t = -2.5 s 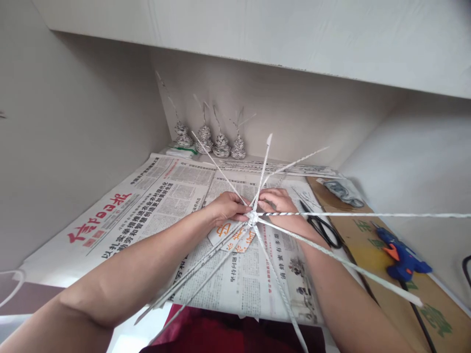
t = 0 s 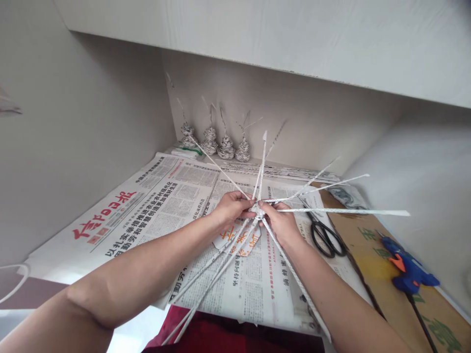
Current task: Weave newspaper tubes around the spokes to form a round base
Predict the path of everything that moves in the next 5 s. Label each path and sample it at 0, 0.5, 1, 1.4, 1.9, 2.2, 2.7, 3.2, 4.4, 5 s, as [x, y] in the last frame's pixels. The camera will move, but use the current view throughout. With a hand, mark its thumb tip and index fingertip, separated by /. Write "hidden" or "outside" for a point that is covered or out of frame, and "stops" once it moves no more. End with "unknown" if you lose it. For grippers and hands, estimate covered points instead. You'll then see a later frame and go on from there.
woven newspaper base with spokes: [258, 212] [257, 215] [261, 215] [260, 214] [262, 215] [261, 215] [261, 213] [260, 213] [270, 211] [270, 217]
left hand: [260, 202]/[255, 200] [258, 201]/[254, 201] [255, 206]/[257, 200] [260, 203]/[255, 200] [261, 202]/[256, 200] [260, 204]/[260, 203] [257, 203]/[260, 202] [255, 202]/[256, 198] [252, 184]/[256, 195] [259, 212]/[261, 215]
right hand: [260, 200]/[260, 206] [258, 203]/[259, 208] [260, 200]/[263, 211] [260, 200]/[262, 211] [260, 199]/[263, 213] [261, 202]/[263, 213] [262, 204]/[262, 207] [261, 200]/[265, 206] [271, 198]/[273, 204] [266, 203]/[268, 211]

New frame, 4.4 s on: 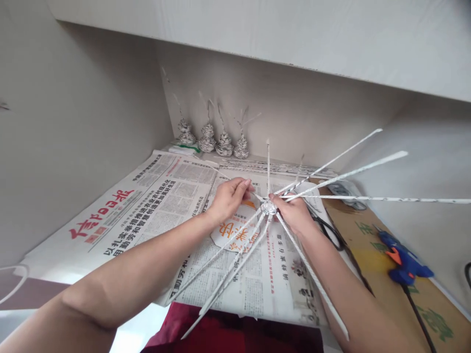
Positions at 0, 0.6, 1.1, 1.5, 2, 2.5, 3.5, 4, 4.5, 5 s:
woven newspaper base with spokes: [269, 208] [269, 214] [264, 215] [263, 215] [262, 215] [258, 213] stops
left hand: [251, 181]/[255, 192] [258, 208]/[260, 212] [266, 208]/[254, 206] [264, 207]/[254, 207] [262, 209]/[255, 206] [261, 206]/[251, 203] [263, 206]/[256, 203] [261, 208]/[257, 203] [262, 203]/[253, 201] [259, 200]/[252, 199]
right hand: [270, 195]/[272, 201] [265, 199]/[267, 208] [262, 202]/[264, 209] [262, 199]/[265, 203] [270, 195]/[271, 184] [258, 203]/[260, 199] [260, 200]/[263, 200] [259, 200]/[261, 200] [263, 195]/[261, 196] [259, 197]/[257, 200]

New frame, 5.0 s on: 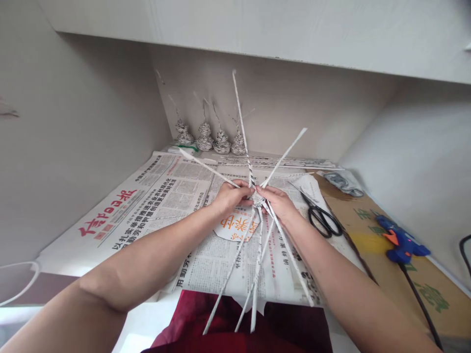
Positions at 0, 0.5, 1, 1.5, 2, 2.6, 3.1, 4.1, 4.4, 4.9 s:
left hand: [256, 190]/[250, 190] [253, 191]/[249, 190] [254, 201]/[253, 196] [253, 202]/[251, 195] [258, 198]/[248, 195] [257, 199]/[246, 196] [256, 198]/[246, 196] [254, 197]/[247, 195] [254, 198]/[246, 196] [256, 194]/[245, 194]
right hand: [256, 187]/[255, 191] [254, 191]/[257, 194] [255, 195]/[260, 196] [254, 197]/[258, 196] [256, 191]/[259, 196] [257, 191]/[259, 195] [259, 190]/[261, 193] [253, 197]/[254, 199] stops

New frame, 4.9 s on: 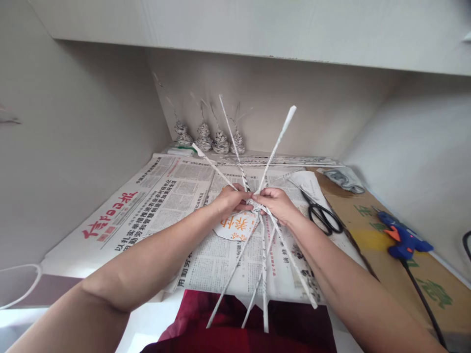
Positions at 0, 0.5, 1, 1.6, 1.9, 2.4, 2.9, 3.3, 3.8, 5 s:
woven newspaper base with spokes: [258, 207] [261, 206] [261, 209] [261, 206] [259, 205] [268, 197] [288, 197] [263, 201] [262, 209] [261, 206]
left hand: [256, 193]/[245, 193] [259, 191]/[255, 185] [259, 195]/[260, 187] [255, 201]/[264, 189] [252, 198]/[260, 186] [254, 194]/[252, 190] [260, 207]/[267, 208] [260, 203]/[259, 197] [261, 203]/[254, 203] [262, 201]/[256, 190]
right hand: [250, 197]/[257, 199] [256, 196]/[262, 199] [256, 200]/[259, 200] [256, 201]/[260, 198] [255, 202]/[259, 200] [264, 192]/[266, 192] [278, 192]/[278, 191] [260, 198]/[262, 199] [258, 199]/[261, 198] [257, 192]/[260, 194]

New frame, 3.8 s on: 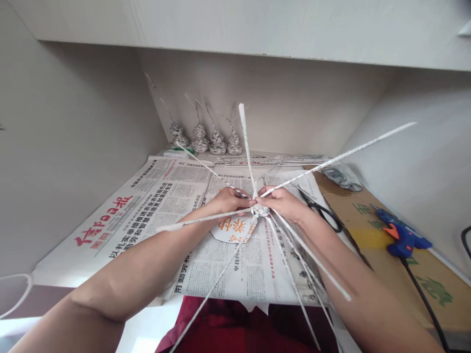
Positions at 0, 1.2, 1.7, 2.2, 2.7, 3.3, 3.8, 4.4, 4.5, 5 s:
woven newspaper base with spokes: [260, 210] [259, 207] [257, 207] [248, 200] [249, 200] [254, 205] stops
left hand: [258, 204]/[252, 204] [259, 202]/[253, 190] [258, 202]/[251, 194] [251, 193]/[247, 193] [251, 191]/[245, 189] [254, 195]/[245, 191] [256, 197]/[248, 192] [255, 197]/[250, 192] [254, 196]/[249, 192] [250, 193]/[249, 192]
right hand: [255, 200]/[259, 199] [255, 193]/[258, 195] [254, 193]/[259, 197] [255, 202]/[253, 197] [254, 190]/[252, 198] [251, 193]/[251, 194] [253, 191]/[255, 197] [254, 191]/[256, 188] stops

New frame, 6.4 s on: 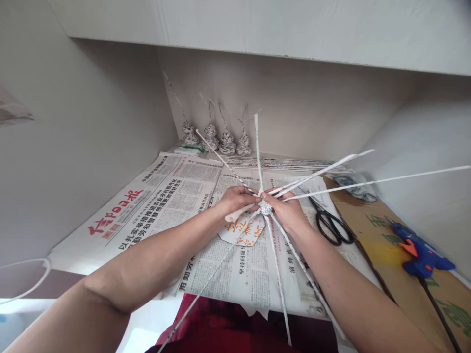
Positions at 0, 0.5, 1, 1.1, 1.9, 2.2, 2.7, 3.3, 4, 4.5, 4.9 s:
left hand: [263, 199]/[258, 195] [266, 200]/[256, 193] [259, 197]/[255, 193] [261, 197]/[255, 193] [260, 198]/[255, 193] [261, 199]/[253, 190] [263, 204]/[260, 199] [264, 197]/[255, 196] [262, 193]/[254, 196] [263, 197]/[258, 192] [260, 199]/[265, 186]

